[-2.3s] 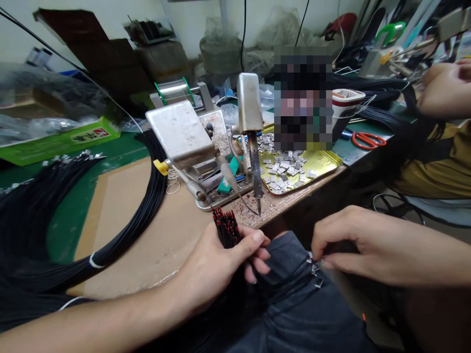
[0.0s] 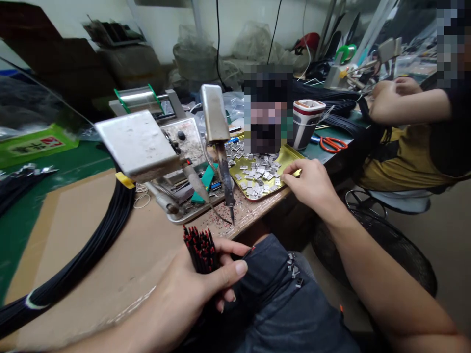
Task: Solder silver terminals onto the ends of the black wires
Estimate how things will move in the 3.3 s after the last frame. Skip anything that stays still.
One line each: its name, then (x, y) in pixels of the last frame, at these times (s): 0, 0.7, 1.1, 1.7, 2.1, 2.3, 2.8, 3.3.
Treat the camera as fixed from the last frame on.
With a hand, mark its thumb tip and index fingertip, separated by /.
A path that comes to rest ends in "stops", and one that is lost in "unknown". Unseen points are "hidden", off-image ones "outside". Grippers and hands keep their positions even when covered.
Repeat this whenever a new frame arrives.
bundle of black wires with red tips: (202, 252) (188, 240) (188, 237) stops
small silver terminal: hidden (251, 224) (240, 226) (236, 225) (235, 224) (235, 224) (236, 226) (235, 229)
left hand: (255, 260)/(247, 252) (239, 241)/(234, 234) (235, 235)/(231, 233) (232, 232)/(229, 233) (230, 231)/(225, 233) (231, 231)/(225, 233) (232, 235)/(228, 233) (232, 236)/(227, 234)
right hand: (287, 175)/(284, 177) (248, 226)/(241, 218) (237, 228)/(249, 218) (232, 234)/(242, 219) (232, 234)/(240, 218) (234, 234)/(242, 218) (235, 232)/(242, 223) (235, 233)/(243, 227)

